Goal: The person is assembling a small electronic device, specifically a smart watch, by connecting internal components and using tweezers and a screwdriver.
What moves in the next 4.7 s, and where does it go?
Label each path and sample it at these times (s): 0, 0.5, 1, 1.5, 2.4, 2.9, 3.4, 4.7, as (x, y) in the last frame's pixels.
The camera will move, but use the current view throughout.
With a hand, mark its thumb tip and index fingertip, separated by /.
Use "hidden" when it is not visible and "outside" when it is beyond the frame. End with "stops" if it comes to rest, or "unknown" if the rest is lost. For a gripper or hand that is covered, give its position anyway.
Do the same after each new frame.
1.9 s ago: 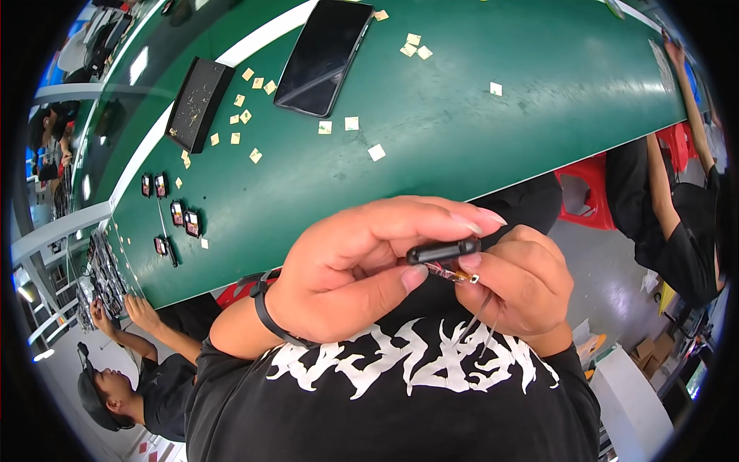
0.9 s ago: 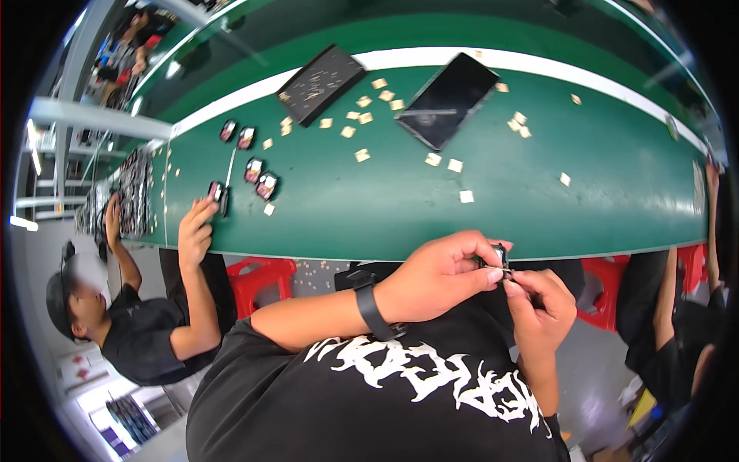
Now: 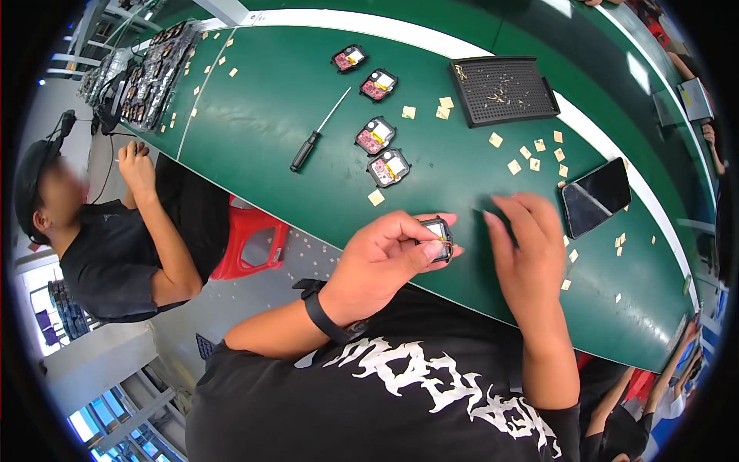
black smartwatch case with red circuit board: (435, 239) (409, 223) (496, 189) (573, 257) (580, 288) (572, 289) (566, 296) (570, 302)
left hand: (430, 248)/(433, 240) (405, 239)/(414, 228) (493, 215)/(499, 196) (566, 283)/(575, 267) (568, 317)/(589, 304) (570, 312)/(581, 301) (568, 318)/(577, 308) (561, 322)/(579, 311)
right hand: (493, 219)/(503, 201) (452, 172)/(454, 166) (531, 264)/(546, 230) (562, 316)/(597, 300) (568, 329)/(597, 336) (559, 322)/(592, 339) (564, 323)/(572, 359) (566, 319)/(587, 322)

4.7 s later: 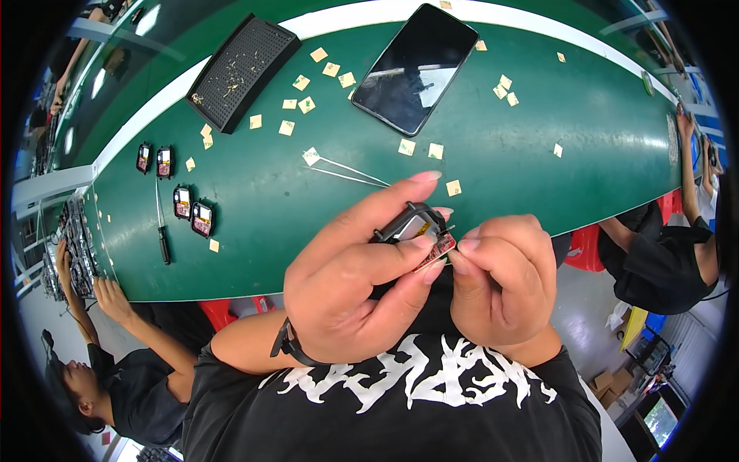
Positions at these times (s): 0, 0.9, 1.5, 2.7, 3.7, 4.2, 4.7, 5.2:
black smartwatch case with red circuit board: (413, 230) (424, 226) (420, 232) (422, 231) (337, 201) (290, 190) (297, 183) (313, 205)
metal tweezers: (354, 176) (354, 176) (354, 176) (354, 176) (392, 188) (431, 212) (496, 255) (588, 325)
left hand: (422, 261)/(423, 240) (424, 262)/(420, 167) (423, 270)/(414, 172) (414, 263)/(424, 181) (330, 208)/(322, 146) (271, 193)/(272, 139) (286, 191)/(273, 133) (299, 207)/(289, 147)
right hand: (440, 248)/(461, 242) (450, 259)/(463, 240) (439, 274)/(460, 248) (447, 249)/(445, 241) (409, 210)/(419, 186) (539, 284)/(545, 258) (604, 425)/(589, 429) (562, 310)/(558, 240)

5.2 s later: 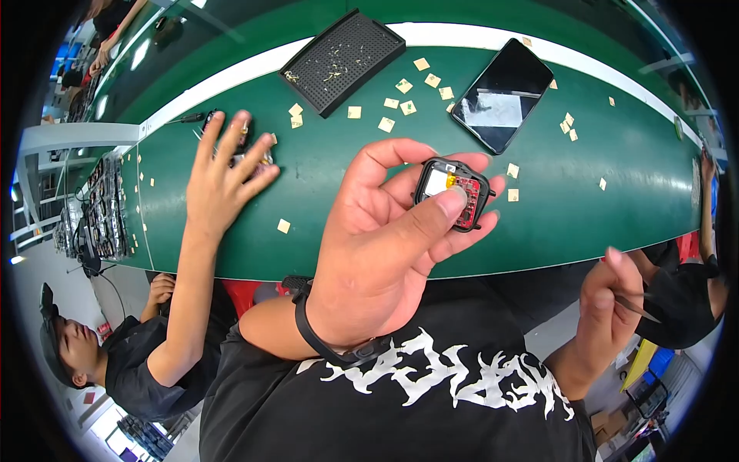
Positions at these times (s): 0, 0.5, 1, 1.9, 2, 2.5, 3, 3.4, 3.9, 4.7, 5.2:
black smartwatch case with red circuit board: (453, 194) (468, 201) (481, 210) (498, 232) (498, 235) (496, 242) (501, 245) (502, 242) (509, 249) (510, 252) (514, 258)
metal tweezers: (634, 307) (580, 238) (548, 225) (554, 238) (555, 242) (556, 254) (554, 257) (560, 257) (559, 263) (562, 261) (576, 266)
left hand: (443, 193)/(433, 140) (465, 209)/(445, 144) (482, 233)/(454, 149) (493, 262)/(480, 197) (494, 264)/(481, 199) (489, 269)/(478, 208) (491, 272)/(484, 212) (494, 271)/(484, 209) (498, 276)/(500, 221) (499, 281)/(497, 224) (507, 296)/(502, 218)
right hand: (611, 303)/(607, 252) (574, 250)/(586, 209) (569, 248)/(577, 219) (565, 264)/(572, 239) (563, 271)/(573, 248) (557, 272)/(574, 256) (559, 278)/(568, 259) (561, 274)/(576, 257) (555, 278)/(571, 262) (555, 283)/(572, 263) (577, 291)/(587, 272)

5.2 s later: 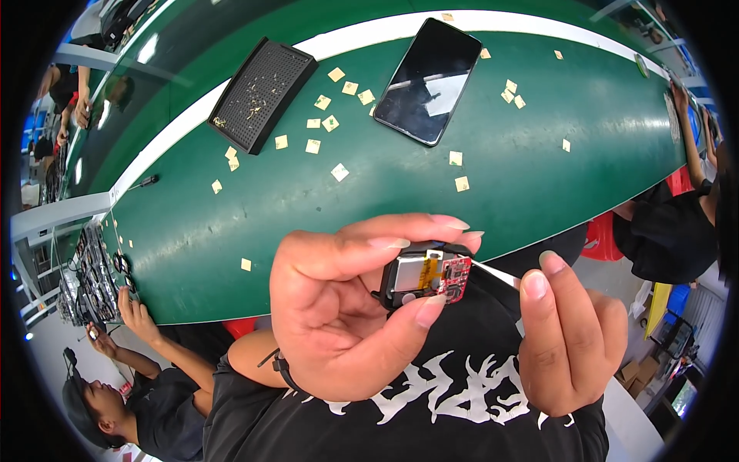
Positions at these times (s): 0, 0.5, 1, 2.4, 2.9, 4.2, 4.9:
black smartwatch case with red circuit board: (425, 275) (440, 270) (440, 280) (444, 281) (448, 283) (442, 268) (437, 271)
metal tweezers: (500, 275) (498, 254) (491, 265) (501, 269) (501, 273) (495, 263) (494, 264)
left hand: (436, 311)/(386, 239) (465, 327)/(405, 211) (469, 341)/(410, 227) (464, 333)/(422, 229) (463, 331)/(426, 235) (452, 317)/(426, 222) (449, 317)/(421, 218)
right hand: (541, 282)/(538, 266) (519, 271)/(517, 245) (504, 278)/(499, 252) (508, 284)/(511, 258) (505, 287)/(509, 265) (524, 277)/(517, 255) (509, 278)/(511, 256)

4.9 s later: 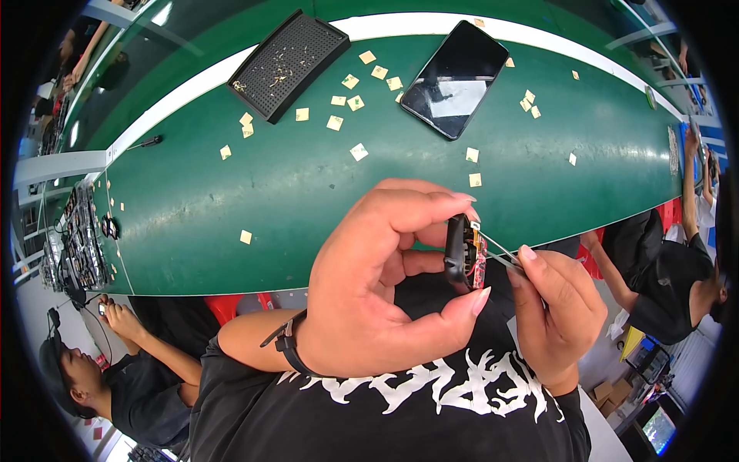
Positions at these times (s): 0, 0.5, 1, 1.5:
black smartwatch case with red circuit board: (464, 253) (466, 257) (430, 218) (443, 228)
metal tweezers: (506, 256) (504, 254) (497, 254) (525, 247)
left hand: (467, 301)/(458, 198) (462, 297)/(463, 208) (436, 244)/(433, 177) (450, 250)/(449, 173)

